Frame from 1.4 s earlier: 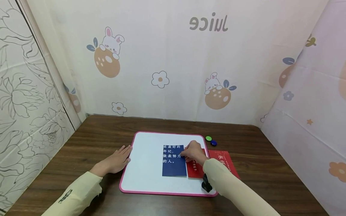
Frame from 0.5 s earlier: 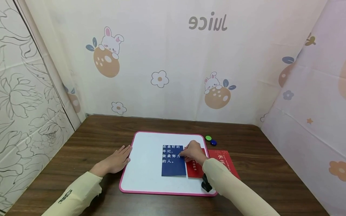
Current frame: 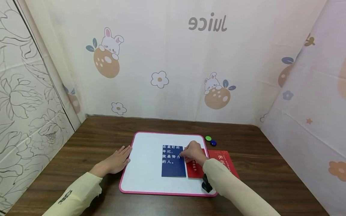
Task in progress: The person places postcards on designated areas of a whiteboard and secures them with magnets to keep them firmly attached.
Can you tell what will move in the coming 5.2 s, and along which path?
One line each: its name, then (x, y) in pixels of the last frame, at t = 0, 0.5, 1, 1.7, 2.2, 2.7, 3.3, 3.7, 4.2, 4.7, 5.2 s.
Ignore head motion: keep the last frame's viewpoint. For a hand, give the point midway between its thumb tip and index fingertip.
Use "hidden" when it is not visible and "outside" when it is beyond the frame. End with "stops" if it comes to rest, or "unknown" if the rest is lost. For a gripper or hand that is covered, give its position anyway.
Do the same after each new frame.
right hand: (187, 155) (188, 153) (192, 149) (201, 142) (207, 141) (213, 139) (220, 139) (221, 142) stops

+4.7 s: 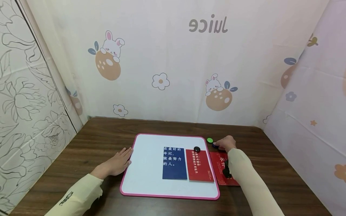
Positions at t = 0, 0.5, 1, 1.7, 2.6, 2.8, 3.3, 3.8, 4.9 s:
blue round magnet: (215, 146) (215, 146) (213, 144) (205, 142) (194, 142) (191, 142) (187, 142) (185, 142) (180, 142)
right hand: (223, 145) (223, 144) (222, 143) (212, 141) (200, 141) (198, 141) (193, 140) (191, 140) (187, 141)

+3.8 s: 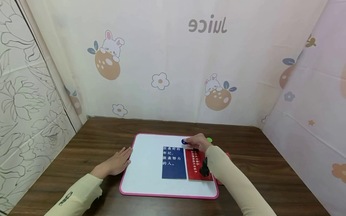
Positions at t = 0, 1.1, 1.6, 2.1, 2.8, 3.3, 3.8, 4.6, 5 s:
blue round magnet: (184, 142) (180, 142) (178, 142) (176, 144) (174, 145) stops
right hand: (191, 140) (186, 141) (183, 141) (181, 142) (180, 143) (179, 144) stops

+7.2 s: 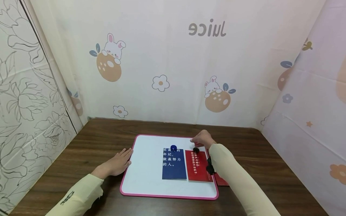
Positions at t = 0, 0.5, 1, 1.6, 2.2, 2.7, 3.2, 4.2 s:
red postcard with four large characters: (221, 181) (221, 181) (221, 181) (221, 181) (221, 181) (221, 181) (221, 181) (226, 168)
right hand: (197, 142) (205, 142) (212, 145) (220, 148) (227, 151) (233, 154) (240, 157) (239, 161)

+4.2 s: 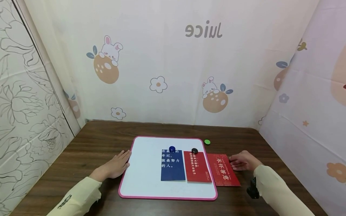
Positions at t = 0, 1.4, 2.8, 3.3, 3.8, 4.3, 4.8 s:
red postcard with four large characters: (223, 169) (223, 168) (222, 164) (217, 162) (211, 161) (204, 160) (200, 158)
right hand: (237, 161) (234, 161) (233, 157) (229, 155) (223, 154) (216, 152) (211, 151)

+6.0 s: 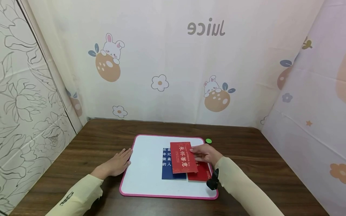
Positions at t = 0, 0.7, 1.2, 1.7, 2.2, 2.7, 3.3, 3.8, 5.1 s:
red postcard with four large characters: (183, 157) (172, 156) (164, 156) (158, 156) (151, 157) (148, 158) (148, 158) (148, 159) (149, 161)
right hand: (196, 149) (186, 147) (178, 148) (173, 148) (167, 148) (165, 150) (163, 150) (163, 152) (164, 154)

